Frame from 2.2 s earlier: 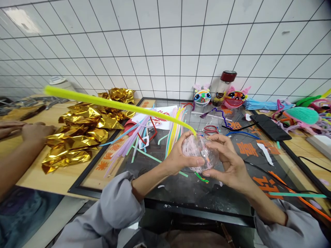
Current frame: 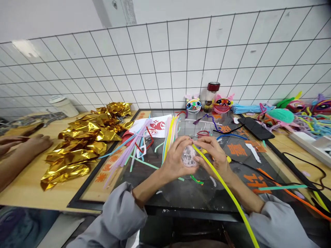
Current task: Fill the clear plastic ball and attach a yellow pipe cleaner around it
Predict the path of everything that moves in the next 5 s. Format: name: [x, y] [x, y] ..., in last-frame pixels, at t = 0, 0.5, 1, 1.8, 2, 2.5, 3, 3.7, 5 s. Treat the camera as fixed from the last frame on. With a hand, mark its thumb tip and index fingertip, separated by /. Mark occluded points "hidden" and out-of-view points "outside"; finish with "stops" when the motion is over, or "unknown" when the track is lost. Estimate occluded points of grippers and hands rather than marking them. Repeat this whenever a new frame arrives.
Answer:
yellow pipe cleaner: [231, 194] [235, 194] [233, 194] [228, 194] [227, 194] [229, 193] [231, 190] [229, 190] [252, 161]
left hand: [196, 163]/[194, 143] [196, 165]/[196, 144] [198, 168]/[196, 144] [197, 167]/[193, 138] [196, 167]/[193, 141] [196, 167]/[194, 143] [198, 167]/[191, 141] [198, 166]/[186, 138] [199, 166]/[192, 142]
right hand: [196, 157]/[193, 143] [197, 158]/[192, 148] [197, 158]/[192, 150] [196, 160]/[193, 150] [195, 162]/[193, 149] [195, 162]/[194, 149] [202, 160]/[197, 144] [211, 145]/[208, 150] [201, 150]/[196, 150]

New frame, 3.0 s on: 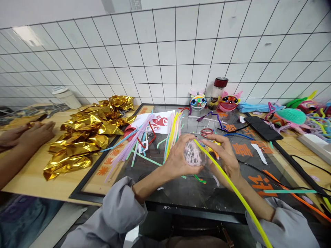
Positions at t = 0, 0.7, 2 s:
yellow pipe cleaner: [237, 192] [235, 191] [264, 163]
left hand: [201, 166]/[196, 138] [202, 164]/[190, 135] [202, 165]/[196, 140]
right hand: [207, 158]/[203, 142] [216, 144]/[214, 149] [206, 148]/[202, 148]

